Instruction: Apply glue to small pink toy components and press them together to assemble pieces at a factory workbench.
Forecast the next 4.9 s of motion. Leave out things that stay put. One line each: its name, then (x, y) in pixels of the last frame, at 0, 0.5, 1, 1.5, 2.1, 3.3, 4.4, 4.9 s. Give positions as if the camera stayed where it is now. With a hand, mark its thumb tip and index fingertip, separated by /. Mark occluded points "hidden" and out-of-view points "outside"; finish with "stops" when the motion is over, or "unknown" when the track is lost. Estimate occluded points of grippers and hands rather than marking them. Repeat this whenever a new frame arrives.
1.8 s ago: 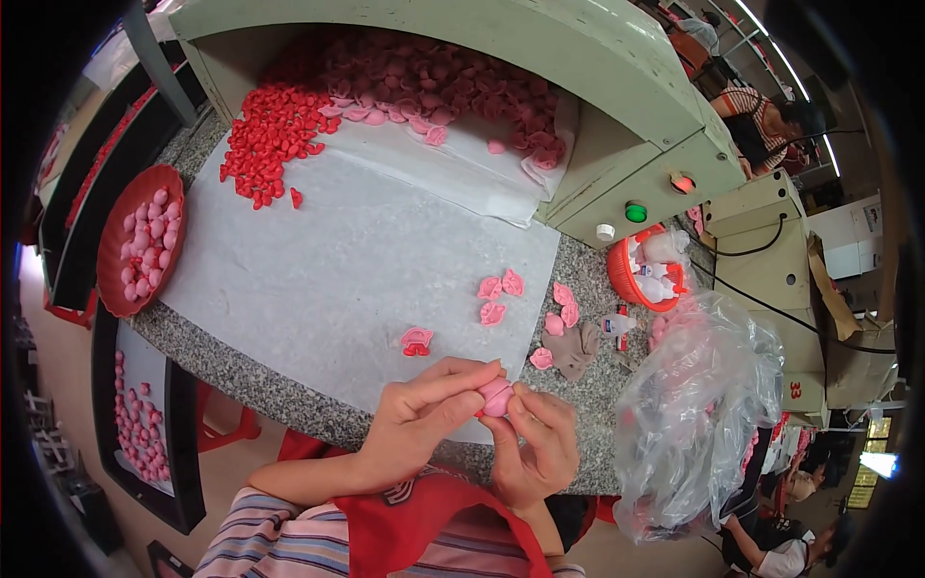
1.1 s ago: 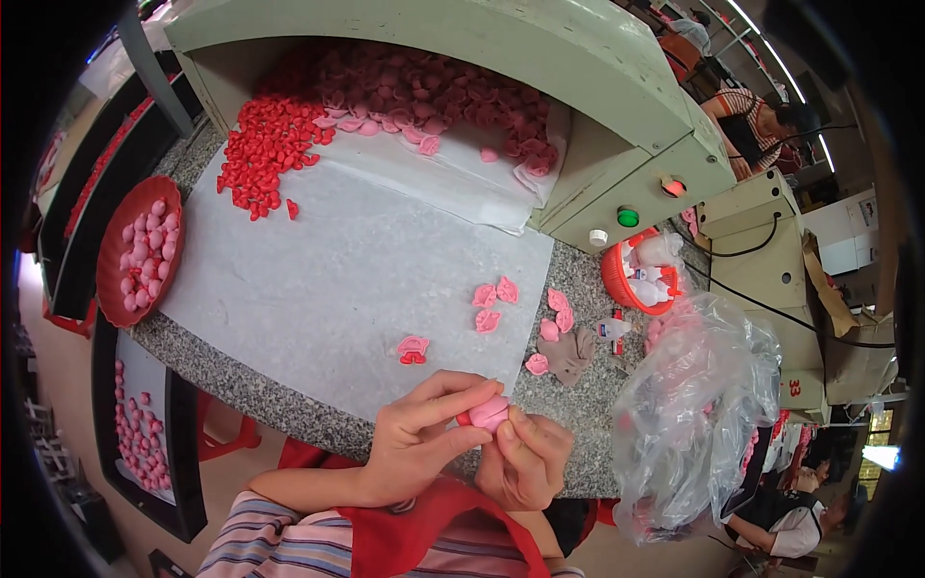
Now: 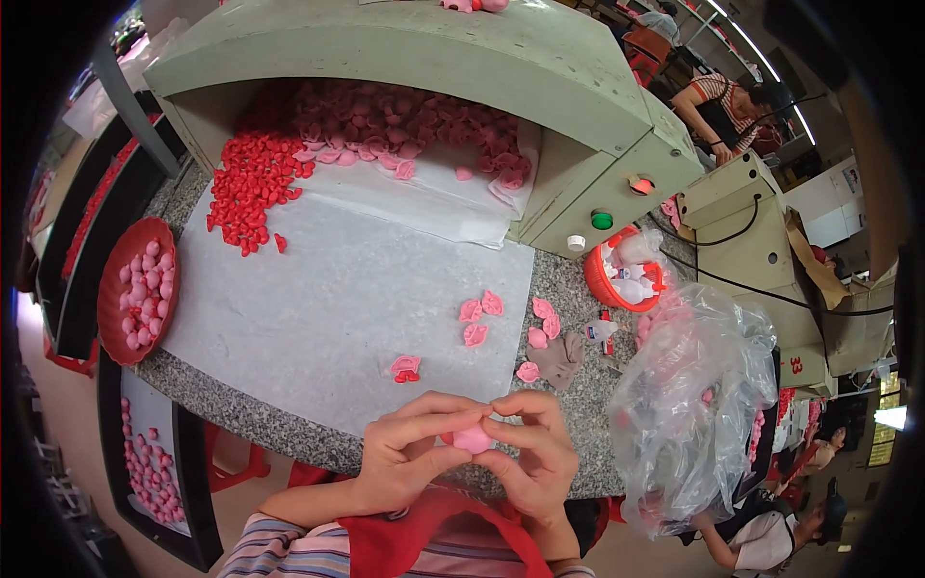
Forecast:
pink toy body with red feet: (468, 438) (466, 432) (456, 423) (449, 416) (444, 420) (446, 431) (450, 415) (454, 402)
left hand: (462, 453)/(475, 418) (452, 448)/(452, 437) (429, 426)/(435, 411) (415, 405)/(430, 393) (413, 418)/(421, 403) (414, 434)/(421, 422) (421, 418)/(431, 399) (429, 398)/(443, 388)
right hand: (471, 459)/(485, 424) (463, 454)/(478, 422) (441, 442)/(467, 410) (435, 434)/(464, 406) (433, 445)/(461, 415) (456, 446)/(477, 430) (461, 431)/(479, 419) (466, 418)/(483, 401)

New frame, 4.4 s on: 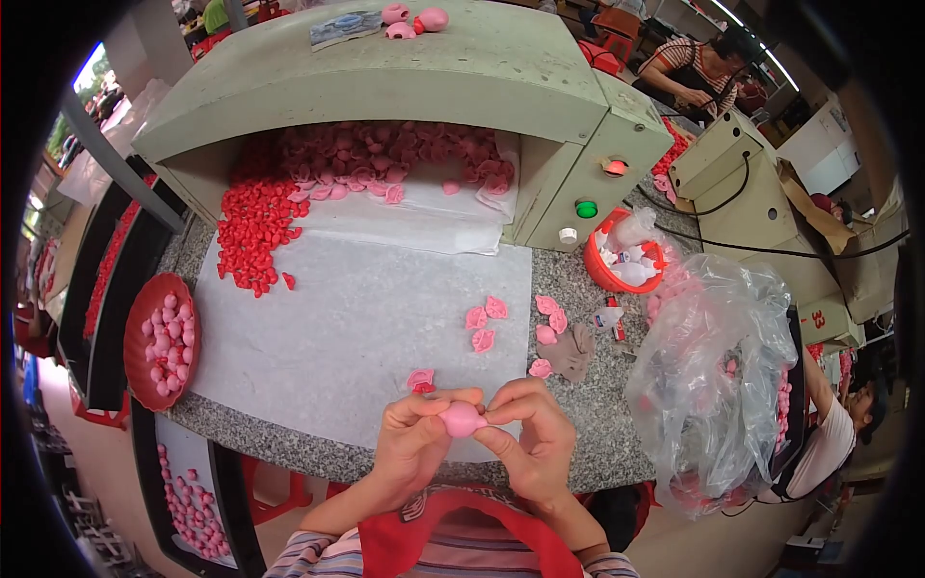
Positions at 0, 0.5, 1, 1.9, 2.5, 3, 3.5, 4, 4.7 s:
pink toy body with red feet: (461, 419) (466, 407) (481, 424) (473, 432) (480, 426) (473, 438) (481, 460) (461, 446) (459, 454)
left hand: (434, 425)/(440, 406) (442, 406)/(454, 395) (465, 441)/(482, 415) (471, 442)/(468, 417) (474, 443)/(479, 404) (479, 459)/(481, 414) (486, 474)/(488, 440) (473, 466)/(468, 426) (470, 479)/(471, 438)
right hand: (475, 432)/(489, 420) (478, 420)/(492, 402) (491, 445)/(485, 397) (466, 460)/(467, 395) (464, 467)/(479, 383) (458, 498)/(481, 372) (431, 484)/(440, 396) (418, 479)/(438, 396) (411, 481)/(436, 383)

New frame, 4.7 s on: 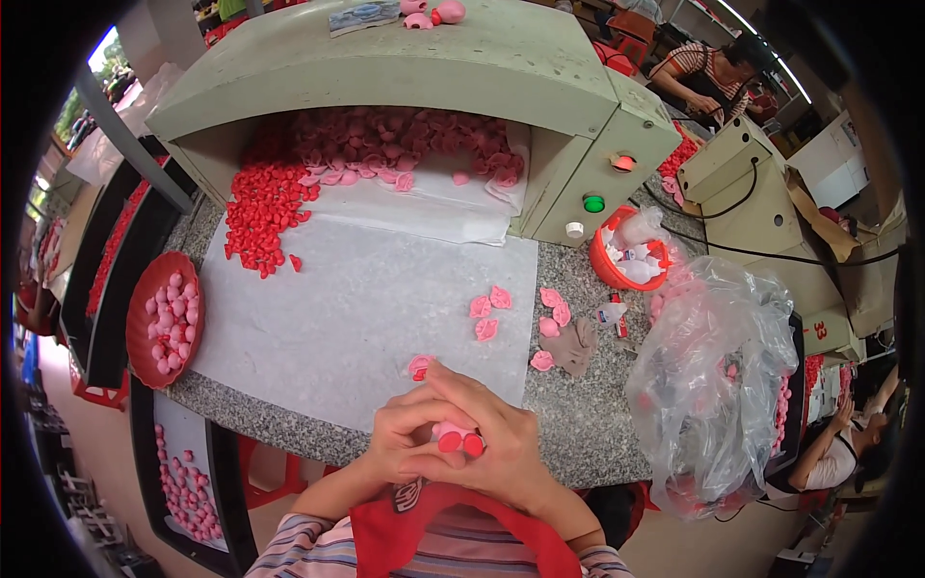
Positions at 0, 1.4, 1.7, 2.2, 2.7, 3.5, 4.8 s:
pink toy body with red feet: (457, 438) (461, 440) (464, 441) (480, 433) (473, 435) (466, 413) (459, 401)
grey-brown wiping cloth: (571, 347) (571, 347) (571, 347) (571, 347) (571, 347) (488, 412) (503, 415)
left hand: (466, 464)/(469, 423) (472, 459)/(471, 430) (469, 455)/(478, 429) (479, 446)/(492, 418) (487, 456)/(484, 415) (479, 420)/(473, 396) (479, 408)/(458, 382)
right hand: (407, 464)/(437, 364) (413, 440)/(440, 385) (416, 442)/(443, 386) (449, 449)/(457, 382) (473, 486)/(473, 372) (509, 413)/(516, 401) (515, 412)/(519, 406)

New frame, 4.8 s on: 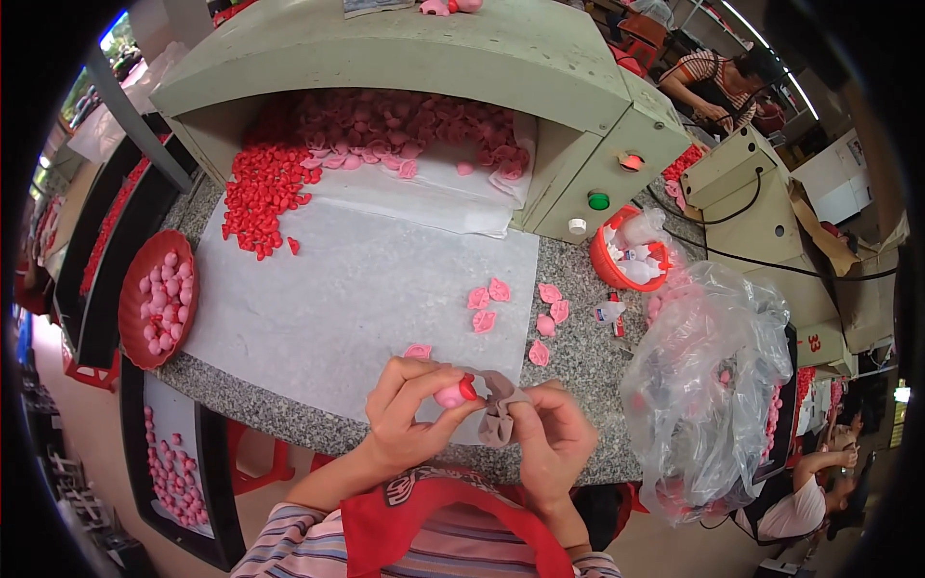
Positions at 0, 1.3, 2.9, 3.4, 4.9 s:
pink toy body with red feet: (455, 392) (473, 425) (478, 411) (478, 393) (480, 399)
grey-brown wiping cloth: (500, 407) (576, 389) (538, 354) (572, 370) (572, 370)
left hand: (474, 400)/(455, 372) (479, 454)/(494, 418) (453, 428)/(488, 423) (455, 393)/(489, 369) (492, 418)/(491, 377)
right hand: (512, 405)/(516, 400) (578, 401)/(586, 389) (537, 369)/(532, 354) (489, 420)/(506, 405) (499, 406)/(506, 400)

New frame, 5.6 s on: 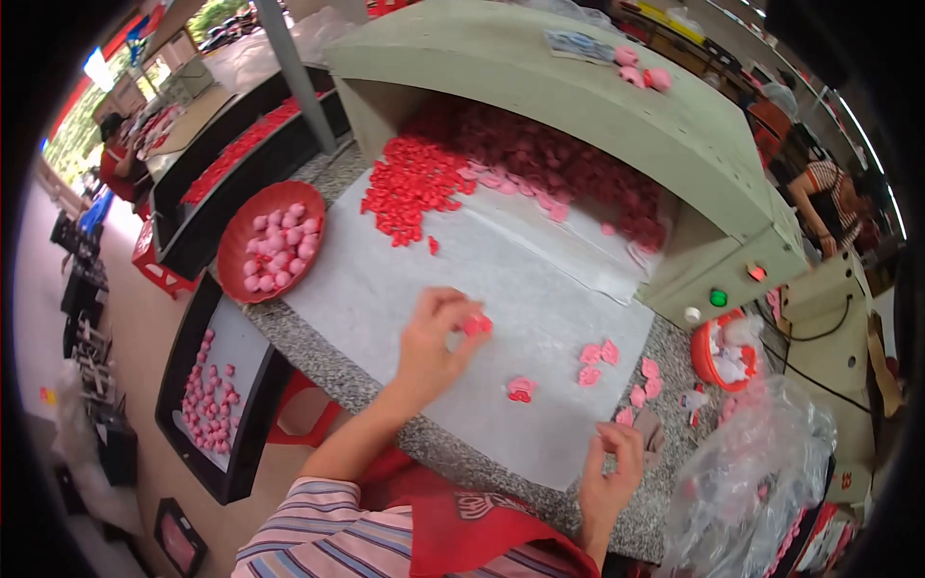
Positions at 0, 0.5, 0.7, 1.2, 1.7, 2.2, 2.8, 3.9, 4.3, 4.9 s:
large clear plastic bag: (749, 484) (749, 484) (749, 484) (740, 473) (745, 463) (808, 476) (762, 481) (763, 493) (744, 498) (722, 493)
small glue bottle: (695, 400) (695, 400) (695, 400) hidden hidden hidden (691, 396) (578, 283) (590, 316) (590, 316)
left hand: (472, 333)/(469, 306) (396, 230)/(395, 201) (687, 468)/(723, 467) (765, 390)/(783, 371) (803, 388)/(809, 370) (825, 412)/(841, 383) (675, 400)/(696, 364) (567, 311)/(576, 283) (669, 416)/(677, 402) (738, 462)/(743, 450)
right hand: (595, 440)/(600, 429) (727, 536)/(735, 533) (741, 555)/(751, 550) (690, 549)/(695, 554) (770, 532)/(767, 535) unknown

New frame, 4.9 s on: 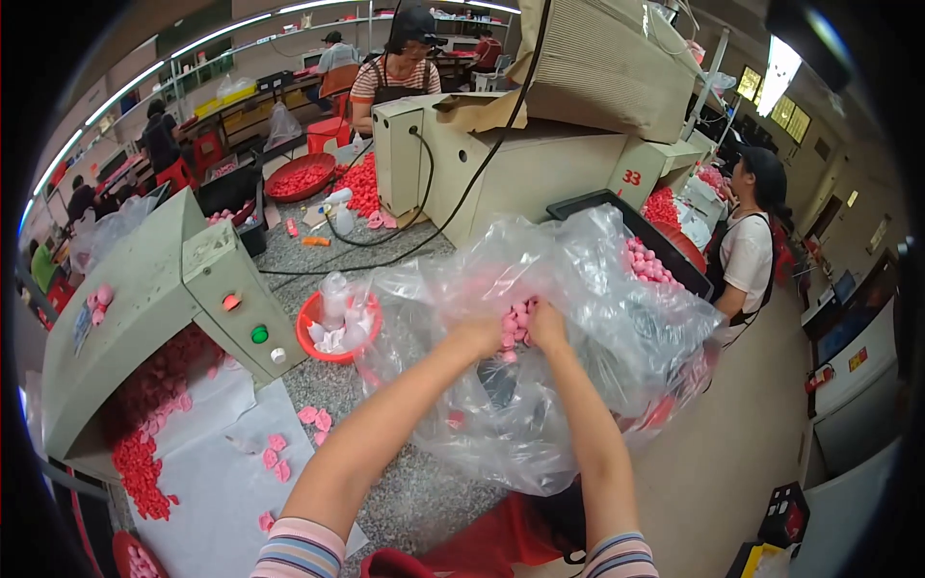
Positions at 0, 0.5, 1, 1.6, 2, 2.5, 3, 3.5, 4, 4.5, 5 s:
large clear plastic bag: (535, 354) (517, 357) (510, 345) (498, 355) (505, 352) (508, 327) (522, 326) stops
handful of pink toy shells: (516, 325) (508, 317) (494, 310) (490, 321) (493, 316) (504, 323) (324, 418) (303, 413) stops
pink half shell with red feet: (267, 522) (267, 522) (267, 522) (267, 522) (267, 522) (267, 522) (267, 522) (267, 522) (267, 522) (269, 522) (241, 512)
left hand: (497, 335)/(493, 320) (504, 310)/(492, 300) (469, 303)/(468, 290) (493, 291)/(489, 291) (482, 258)/(501, 267) (477, 287)/(494, 290) (285, 379)/(297, 371) (242, 480)/(242, 463) (268, 521)/(257, 509) (270, 515)/(272, 512) (232, 507)/(245, 497)
right hand: (527, 305)/(529, 292) (535, 290)/(548, 282) (507, 301)/(510, 293) (488, 292)/(485, 292) (492, 271)/(489, 271) (513, 294)/(500, 285) (298, 378)/(301, 371) (373, 443)/(368, 432) (340, 477)/(329, 466) (296, 505)/(284, 494) (325, 464)/(317, 453)

